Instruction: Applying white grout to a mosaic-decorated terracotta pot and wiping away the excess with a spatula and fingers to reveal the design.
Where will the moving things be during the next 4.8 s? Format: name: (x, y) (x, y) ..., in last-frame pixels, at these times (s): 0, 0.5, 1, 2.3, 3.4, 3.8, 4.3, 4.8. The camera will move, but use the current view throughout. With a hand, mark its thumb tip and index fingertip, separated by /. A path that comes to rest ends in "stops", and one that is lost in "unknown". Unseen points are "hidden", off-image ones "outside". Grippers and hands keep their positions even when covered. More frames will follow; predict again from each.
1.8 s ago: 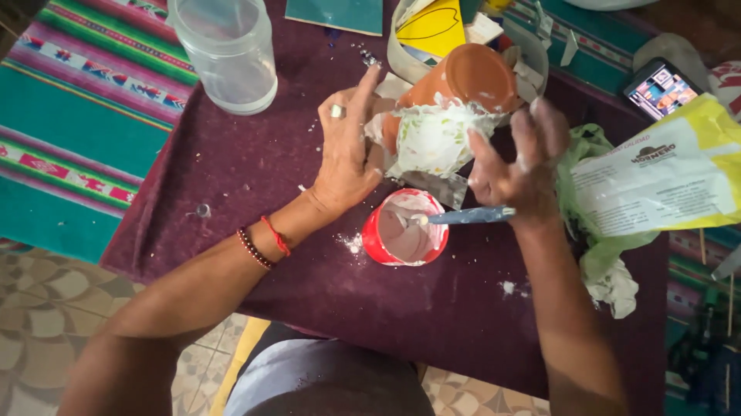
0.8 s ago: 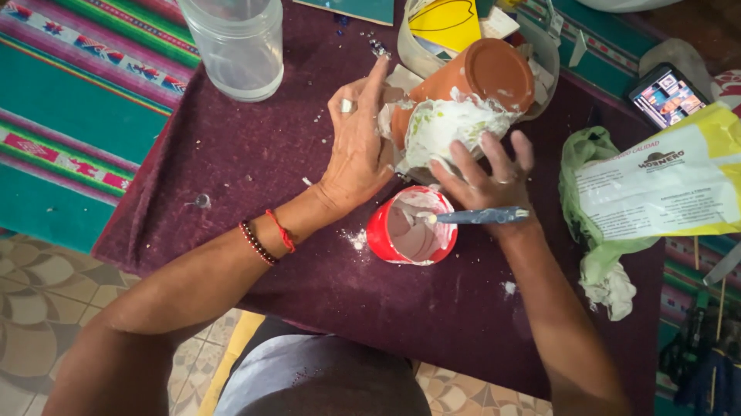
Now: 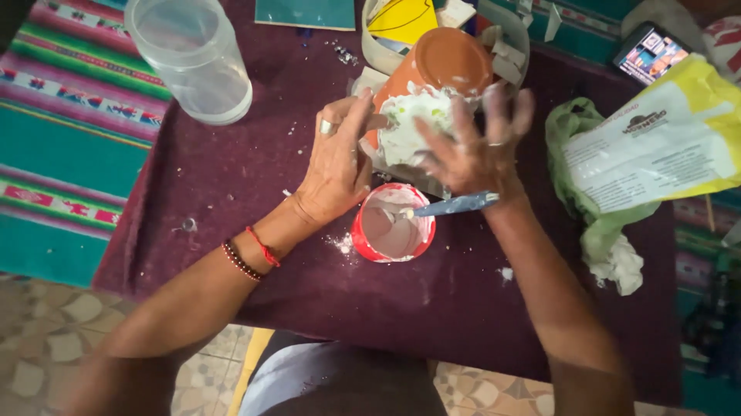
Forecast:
left hand: (358, 147)/(365, 93) (349, 149)/(372, 97) (350, 148)/(374, 100) (356, 148)/(373, 104) (354, 155)/(377, 106) stops
right hand: (414, 150)/(413, 110) (418, 162)/(426, 119) (421, 128)/(430, 109) (438, 139)/(439, 119) (423, 133)/(433, 100) (459, 133)/(452, 109) (462, 154)/(466, 115) (457, 151)/(471, 104)

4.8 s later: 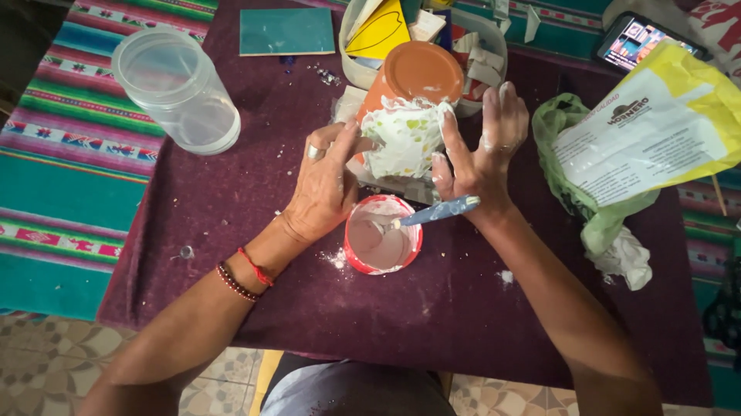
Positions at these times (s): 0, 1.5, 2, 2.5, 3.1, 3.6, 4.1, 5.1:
right hand: (434, 158)/(443, 111) (460, 164)/(452, 127) (456, 177)/(455, 131) (427, 189)/(440, 150) (410, 186)/(399, 161) (390, 166)/(386, 143) (418, 171)/(411, 138) (444, 145)/(437, 115)

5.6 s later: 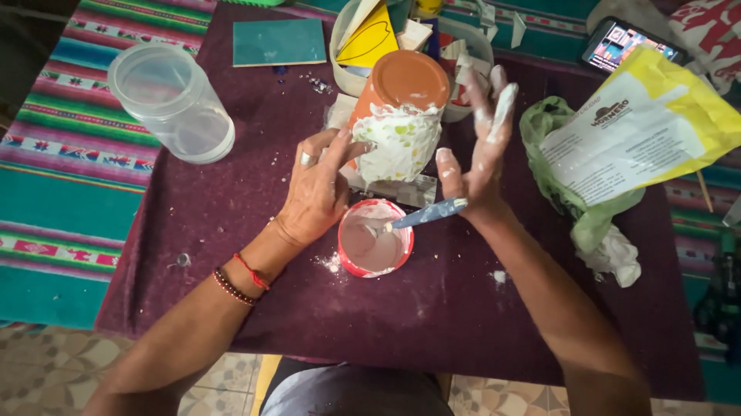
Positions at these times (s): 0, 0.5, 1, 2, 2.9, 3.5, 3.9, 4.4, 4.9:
left hand: (333, 166)/(345, 129) (335, 166)/(345, 128) (334, 165)/(346, 129) (337, 167)/(350, 127) (337, 168)/(351, 128) (335, 169)/(348, 129) (333, 168)/(347, 130) (334, 167)/(347, 133) (332, 165)/(310, 112)
right hand: (442, 149)/(517, 88) (429, 161)/(471, 107) (441, 149)/(449, 116) (419, 183)/(475, 131) (431, 171)/(461, 133) (432, 147)/(424, 124) (413, 146)/(398, 144) (399, 146)/(385, 122) (425, 156)/(458, 93)

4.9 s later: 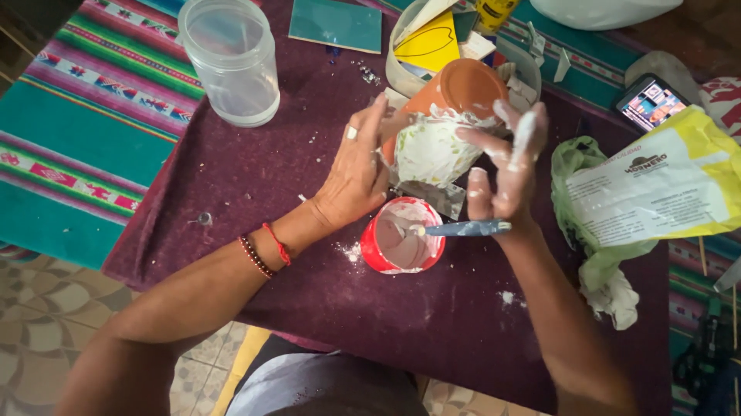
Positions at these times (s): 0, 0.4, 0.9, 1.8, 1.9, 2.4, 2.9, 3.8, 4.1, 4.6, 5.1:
left hand: (380, 155)/(378, 99) (386, 145)/(398, 101) (370, 147)/(387, 99) (367, 145)/(381, 106) (365, 149)/(381, 104) (368, 152)/(391, 111) (381, 155)/(415, 127) (380, 156)/(413, 128) (384, 156)/(414, 129) (379, 152)/(410, 123) (375, 150)/(402, 119)
right hand: (478, 166)/(535, 112) (479, 181)/(533, 138) (446, 201)/(435, 193) (442, 159)/(457, 198) (447, 140)/(451, 180) (444, 210)/(435, 200) (455, 184)/(452, 173) (456, 186)/(446, 173) (473, 182)/(466, 170) (470, 177)/(454, 177) (458, 203)/(432, 190)

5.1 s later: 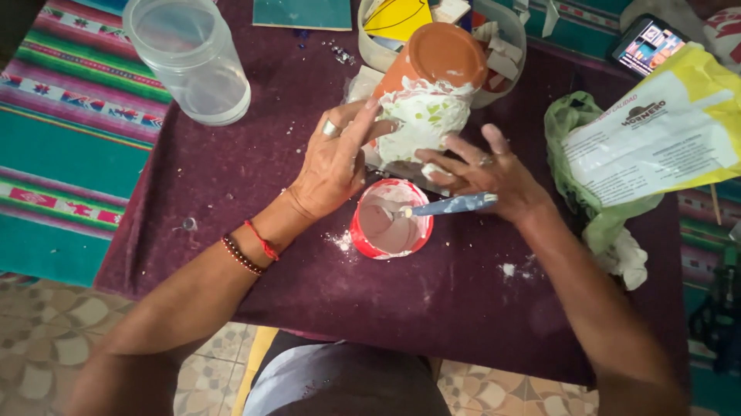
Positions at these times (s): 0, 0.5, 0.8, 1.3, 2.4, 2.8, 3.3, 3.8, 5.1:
left hand: (350, 136)/(372, 100) (342, 132)/(361, 96) (343, 135)/(362, 96) (341, 133)/(358, 93) (350, 136)/(368, 100) (347, 137)/(365, 96) (355, 142)/(374, 102) (377, 148)/(412, 114) (373, 146)/(399, 108)
right hand: (449, 180)/(419, 171) (426, 173)/(400, 165) (444, 152)/(433, 136) (436, 191)/(411, 168) (429, 184)/(416, 159) (438, 173)/(438, 149) (431, 174)/(434, 144) (437, 187)/(458, 147) (440, 206)/(483, 156)

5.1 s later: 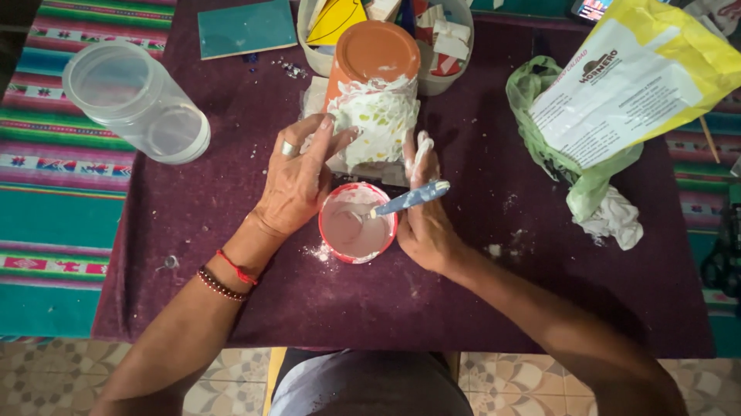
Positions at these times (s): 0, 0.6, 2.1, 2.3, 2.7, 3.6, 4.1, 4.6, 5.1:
left hand: (319, 156)/(326, 116) (319, 154)/(329, 116) (312, 158)/(327, 117) (312, 157)/(326, 117) (309, 157)/(326, 118) (319, 169)/(335, 149) (327, 176)/(336, 154) (318, 169)/(336, 154) (332, 164)/(342, 153)
right hand: (403, 201)/(427, 145) (415, 187)/(437, 136) (380, 169)/(394, 134) (406, 173)/(394, 150) (400, 177)/(376, 160) (382, 155)/(376, 157) (395, 168)/(397, 157) (397, 174)/(395, 163) (408, 168)/(407, 160)

